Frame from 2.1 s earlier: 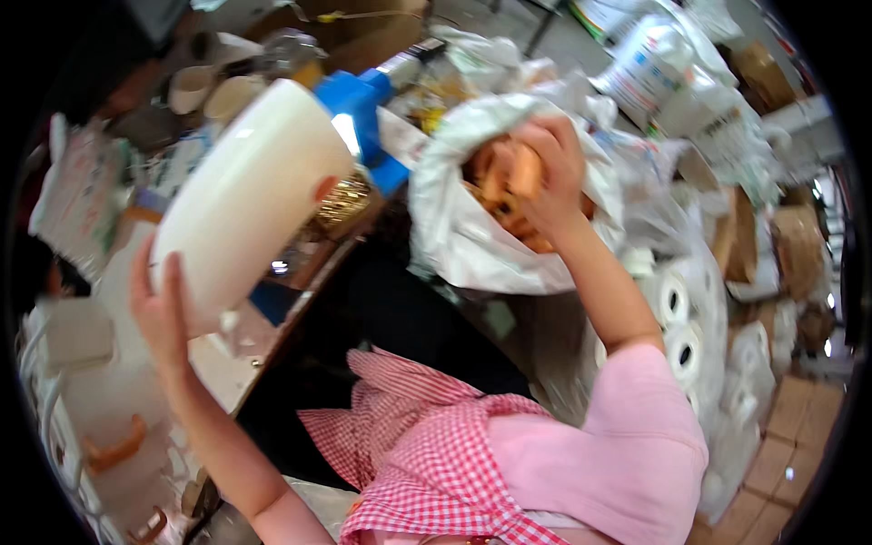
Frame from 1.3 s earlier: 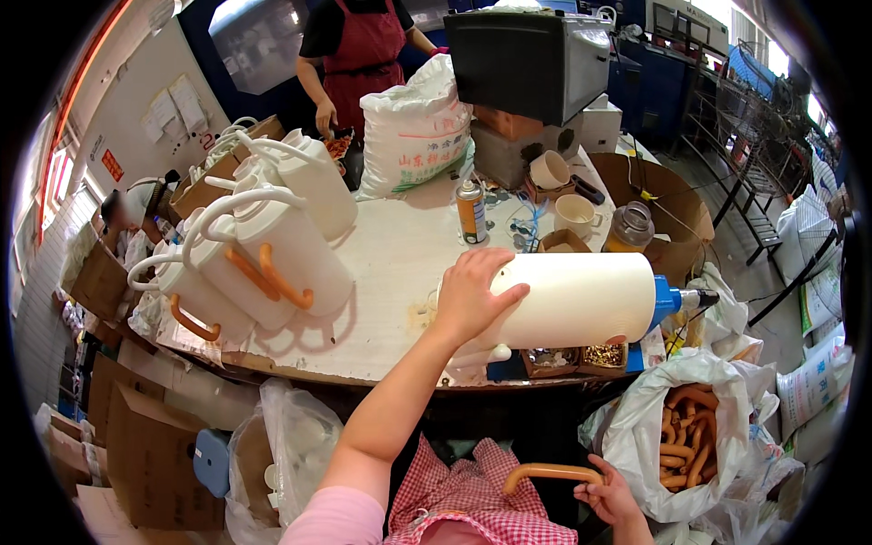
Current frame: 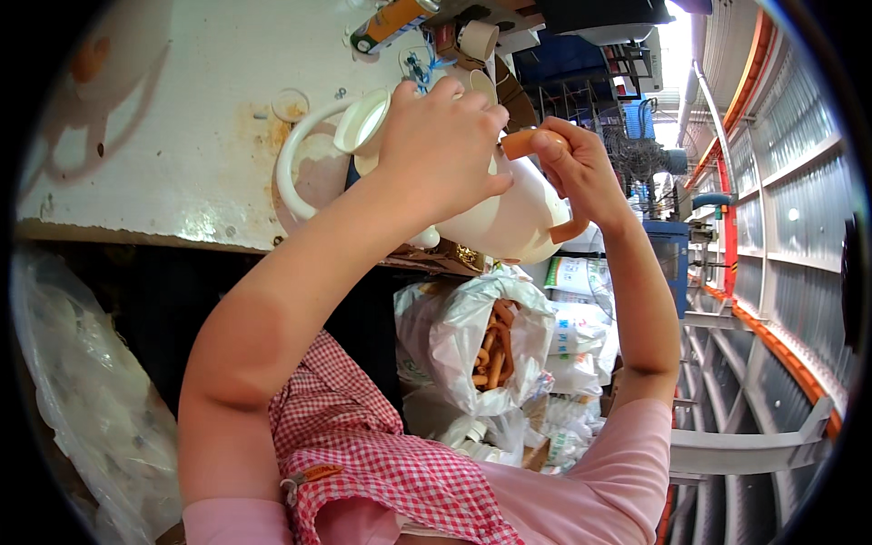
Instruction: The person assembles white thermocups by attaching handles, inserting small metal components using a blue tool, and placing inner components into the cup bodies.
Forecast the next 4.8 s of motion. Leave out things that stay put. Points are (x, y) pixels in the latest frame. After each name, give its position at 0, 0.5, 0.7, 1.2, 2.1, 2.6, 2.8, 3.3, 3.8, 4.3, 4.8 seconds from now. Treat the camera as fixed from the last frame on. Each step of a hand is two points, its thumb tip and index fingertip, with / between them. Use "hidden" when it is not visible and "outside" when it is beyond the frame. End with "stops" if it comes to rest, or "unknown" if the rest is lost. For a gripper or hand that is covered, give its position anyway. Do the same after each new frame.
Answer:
white thermos body: (497, 204) (487, 209) (484, 213) (486, 213) (484, 216) (485, 215) (486, 217) (495, 208) (494, 210) (464, 187) (464, 169)
orange curved handle: (570, 184) (565, 192) (565, 197) (568, 199) (564, 198) (562, 203) (564, 185) (537, 141) (533, 142) (543, 137) (541, 132)
left hand: (495, 172)/(488, 120) (497, 172)/(488, 119) (493, 172)/(486, 120) (491, 171)/(485, 120) (495, 173)/(486, 121) (495, 171)/(486, 124) (495, 174)/(489, 123) (492, 173)/(490, 121) (489, 176)/(489, 126) (414, 131)/(405, 61) (412, 174)/(377, 106)
right hand: (530, 137)/(530, 153) (539, 125)/(537, 154) (538, 123)/(532, 152) (538, 124)/(529, 149) (538, 125)/(533, 155) (542, 121)/(542, 155) (536, 130)/(536, 154) (517, 150)/(532, 141) (509, 149)/(528, 144) (515, 138)/(521, 134) (516, 134)/(519, 130)

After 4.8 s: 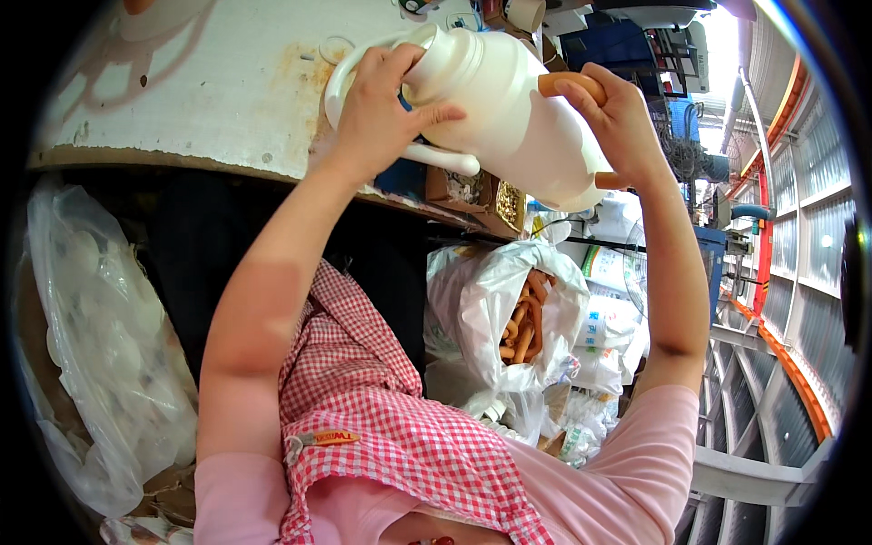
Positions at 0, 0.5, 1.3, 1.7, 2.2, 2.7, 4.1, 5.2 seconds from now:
white thermos body: (507, 120) (505, 122) (557, 150) (538, 138) (544, 145) (547, 139) (296, 101) (288, 112)
orange curved handle: (583, 90) (580, 87) (584, 114) (564, 97) (568, 106) (577, 110) outside outside
left hand: (455, 122)/(424, 57) (457, 99)/(428, 63) (564, 104)/(578, 86) (546, 89)/(541, 71) (548, 96)/(541, 74) (558, 102)/(553, 82) (225, 8)/(198, 1) (208, 20)/(182, 9)
right hand: (559, 89)/(562, 89) (553, 81)/(552, 82) (530, 212)/(525, 212) (481, 191)/(477, 186) (487, 195)/(484, 194) (558, 209)/(558, 207) (506, 77)/(496, 69) (459, 174)/(457, 167)

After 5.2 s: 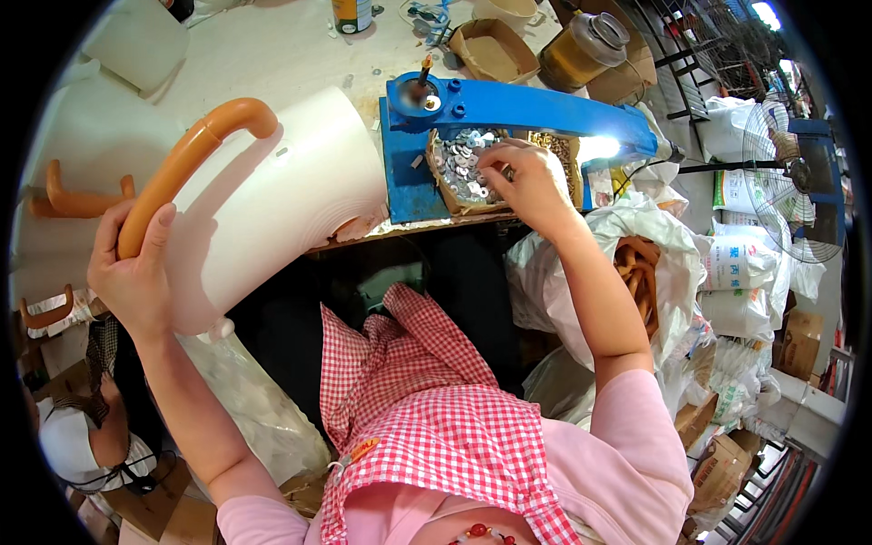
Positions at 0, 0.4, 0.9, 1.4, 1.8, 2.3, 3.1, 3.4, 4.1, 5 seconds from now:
white thermos body: (272, 211) (268, 208) (269, 208) (321, 125) (357, 101) (363, 114) (365, 137) (365, 136) (363, 129) (259, 226)
orange curved handle: (184, 157) (188, 160) (193, 161) (214, 39) (268, 5) (296, 11) (358, 16) (364, 20) (364, 28) (150, 146)
small silver washer: (480, 166) (475, 69) (429, 64) hidden hidden hidden hidden hidden hidden hidden
left hand: (164, 204)/(145, 206) (168, 206)/(148, 209) (172, 206)/(149, 209) (174, 103)/(141, 102) (239, 42)/(205, 44) (274, 35)/(244, 46) (386, 27)/(354, 35) (387, 36)/(351, 41) (395, 51)/(353, 44) (167, 189)/(171, 149)
right hand: (488, 169)/(484, 161) (483, 88)/(488, 85) (450, 78)/(458, 79) (439, 112)/(405, 92) (477, 94)/(444, 80) (474, 96)/(442, 91) (459, 72)/(441, 64) (447, 74)/(440, 59) (451, 76)/(437, 68) (527, 180)/(558, 157)

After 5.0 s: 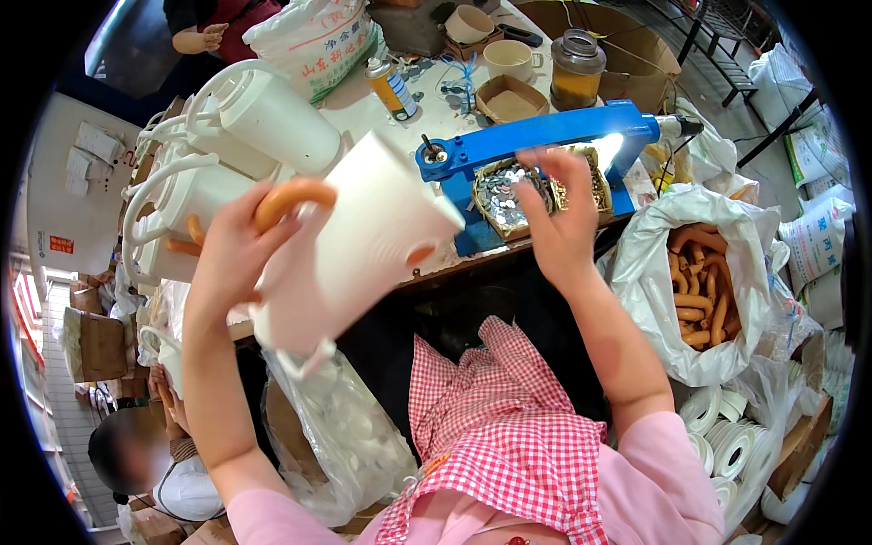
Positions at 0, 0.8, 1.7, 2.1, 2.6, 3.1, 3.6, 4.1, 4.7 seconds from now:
white thermos body: (354, 245) (477, 304) (527, 329) (536, 330) (540, 334) (388, 319) (468, 298) (498, 288) (489, 303)
orange curved handle: (283, 199) (385, 310) (478, 360) (512, 372) (542, 392) (426, 329) (552, 254) (591, 278) (575, 297)
white round base cap: hidden (739, 437) (594, 271) (593, 291) (632, 283) (564, 347) (492, 400) (469, 415) (471, 419)
left hand: (296, 222)/(297, 202) (451, 347)/(448, 322) (478, 397)/(474, 360) (489, 411)/(483, 373) (497, 423)/(484, 388) (458, 386)/(447, 386) (350, 281)/(337, 260) (426, 268)/(406, 230) (416, 285)/(388, 251)
right hand: (528, 187)/(544, 163) (752, 423)/(755, 427) (612, 342)/(625, 273) (600, 337)/(604, 288) (623, 203)/(586, 219) (477, 397)/(472, 363) (523, 334)/(532, 336) (507, 300)/(505, 192) (439, 319)/(426, 218)

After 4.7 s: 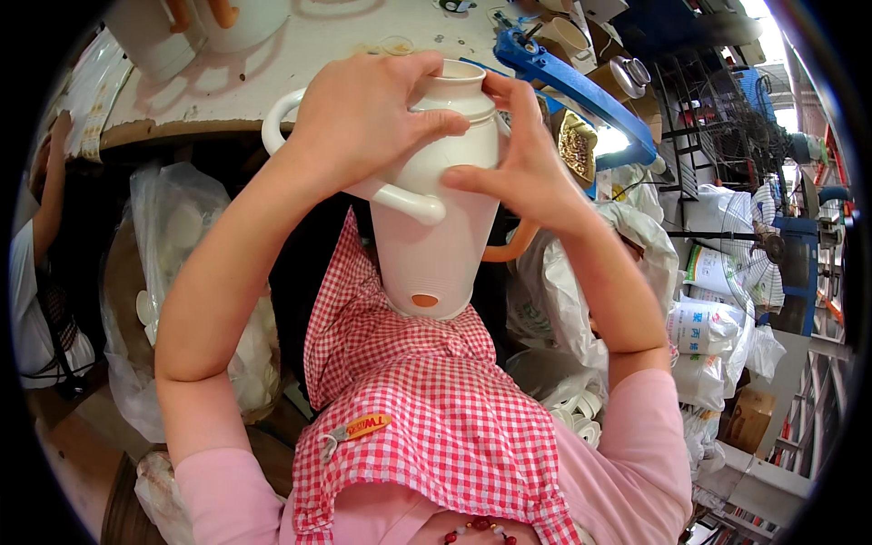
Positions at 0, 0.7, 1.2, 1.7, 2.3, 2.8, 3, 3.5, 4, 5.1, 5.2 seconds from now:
white thermos body: (436, 204) (414, 206) (411, 199) (152, 156) (105, 75) stops
orange curved handle: (520, 237) (502, 229) (499, 232) (284, 40) (147, 6) stops
white round base cap: (429, 315) (417, 312) (425, 314) (369, 120) (143, 108) hidden hidden hidden hidden hidden hidden
white thermos body: outside outside outside outside outside outside (349, 106) (341, 274) (352, 263) (378, 271) (380, 270)
left hand: (454, 125)/(428, 79) (409, 124)/(372, 97) (412, 129)/(369, 96) unknown
right hand: (445, 177)/(489, 77) (385, 155)/(433, 62) (423, 198)/(440, 74) (532, 168)/(565, 97) outside unknown

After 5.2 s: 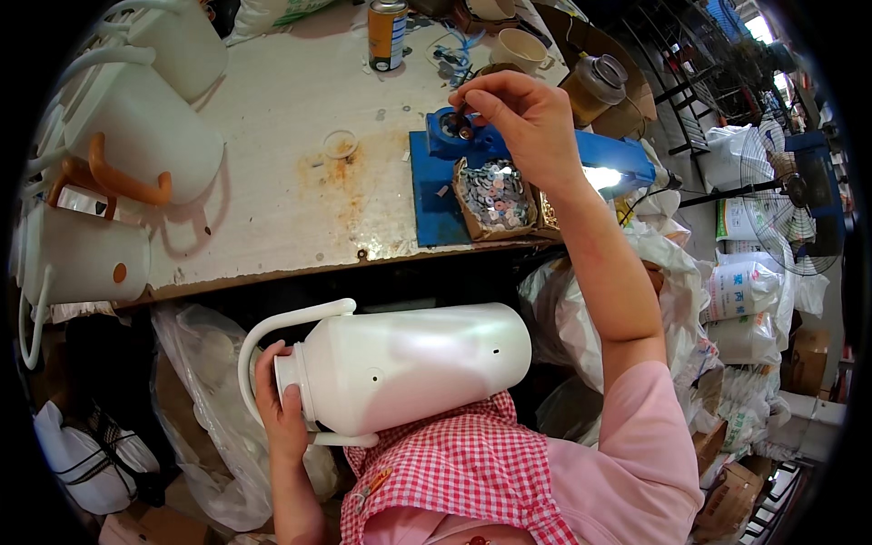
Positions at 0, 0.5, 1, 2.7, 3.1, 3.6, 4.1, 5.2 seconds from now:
white thermos body: (406, 365) (404, 367) (403, 368) (393, 346) (291, 301) (411, 141) (512, 160) (498, 144)
small silver washer: hidden hidden (500, 193) (477, 118) (477, 118) hidden hidden hidden
right hand: (471, 95)/(461, 91) (506, 197)/(501, 190) (506, 199)/(504, 191) (491, 138)/(502, 127) (406, 280)/(387, 242) (568, 138)/(564, 119) (631, 174)/(626, 153) (595, 161)/(598, 149)

